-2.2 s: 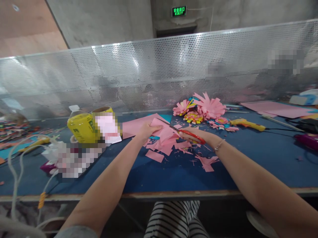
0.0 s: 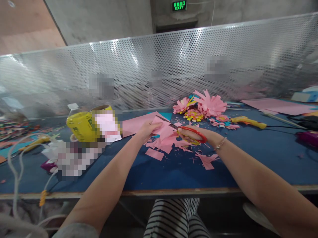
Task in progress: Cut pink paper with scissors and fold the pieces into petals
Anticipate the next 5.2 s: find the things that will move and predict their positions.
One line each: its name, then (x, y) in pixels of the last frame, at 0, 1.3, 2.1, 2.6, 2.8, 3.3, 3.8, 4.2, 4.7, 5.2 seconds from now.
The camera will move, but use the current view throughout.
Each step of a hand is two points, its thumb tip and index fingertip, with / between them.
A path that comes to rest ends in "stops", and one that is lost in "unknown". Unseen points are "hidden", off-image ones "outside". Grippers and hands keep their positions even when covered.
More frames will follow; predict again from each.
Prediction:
red and yellow scissors: hidden (183, 131) (182, 130) (182, 130) (182, 130) (182, 131) (188, 130) (203, 131) stops
small pink paper piece: (163, 128) (164, 128) (164, 129) (164, 129) (164, 129) (165, 129) (165, 126) (166, 126) (169, 127) (171, 129)
left hand: (163, 124)/(162, 126) (163, 122)/(160, 126) (163, 123)/(162, 127) (164, 123)/(162, 127) (164, 123)/(162, 127) (166, 124)/(163, 129) (166, 124)/(165, 125) (168, 129)/(165, 127) stops

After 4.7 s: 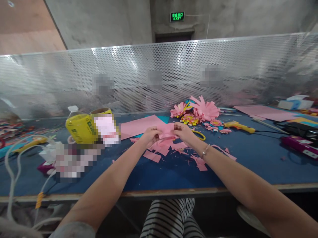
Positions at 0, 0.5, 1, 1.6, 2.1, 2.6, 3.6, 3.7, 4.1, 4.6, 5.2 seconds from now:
right hand: (172, 132)/(169, 128) (174, 129)/(173, 127) (171, 130)/(172, 126) (171, 130)/(172, 127) (171, 131)/(171, 127) (170, 131)/(169, 132) (170, 132)/(172, 134) (170, 132)/(172, 134) (170, 131)/(170, 131) (170, 132)/(171, 133) (171, 130)/(172, 131)

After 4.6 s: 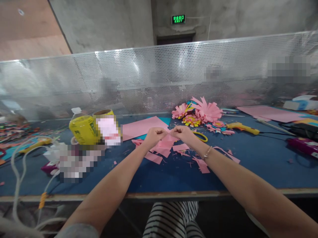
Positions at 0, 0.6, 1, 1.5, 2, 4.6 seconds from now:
small pink paper piece: (168, 135) (168, 131) (167, 130) (167, 132) (167, 134) (172, 123)

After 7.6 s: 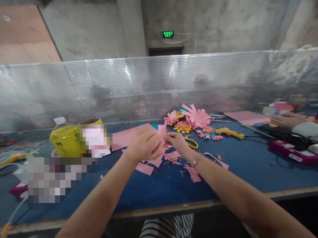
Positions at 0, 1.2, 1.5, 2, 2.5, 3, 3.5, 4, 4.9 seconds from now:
small pink paper piece: (162, 132) (160, 138) (160, 138) (161, 137) (161, 139) stops

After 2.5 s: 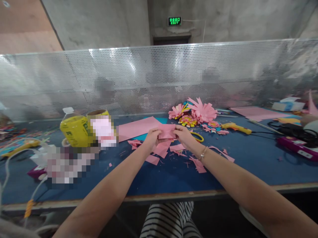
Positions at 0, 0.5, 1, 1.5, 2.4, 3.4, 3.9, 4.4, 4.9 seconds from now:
left hand: (164, 133)/(164, 132) (164, 133)/(165, 131) (163, 129)/(163, 130) (166, 130)/(163, 128) (170, 133)/(167, 130) (166, 132)/(164, 129) (168, 133)/(167, 135) (156, 126)/(155, 128) (165, 130)/(159, 135)
right hand: (172, 133)/(169, 130) (173, 132)/(171, 130) (173, 128)/(169, 128) (170, 129)/(169, 127) (169, 131)/(169, 132) (172, 129)/(171, 128) (170, 133)/(169, 135) (176, 128)/(177, 131) (170, 131)/(171, 134)

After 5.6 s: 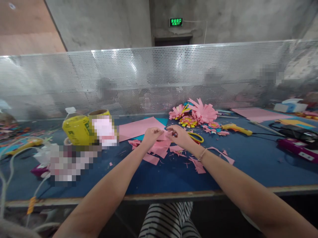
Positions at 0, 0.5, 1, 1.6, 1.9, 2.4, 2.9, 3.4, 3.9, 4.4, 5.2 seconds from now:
left hand: (164, 131)/(162, 135) (161, 126)/(163, 130) (167, 131)/(163, 128) (164, 134)/(164, 128) (165, 134)/(166, 130) (165, 132)/(166, 130) (160, 128)/(164, 127) (167, 131)/(166, 125) (166, 132)/(166, 127) (166, 134)/(167, 128) (167, 135)/(168, 130)
right hand: (168, 135)/(166, 130) (168, 134)/(164, 134) (168, 132)/(173, 137) (170, 133)/(171, 130) (170, 133)/(169, 132) (173, 131)/(171, 129) (176, 129)/(172, 127) (173, 130)/(171, 127) (171, 134)/(170, 132) (170, 135)/(170, 134) (169, 137)/(172, 135)

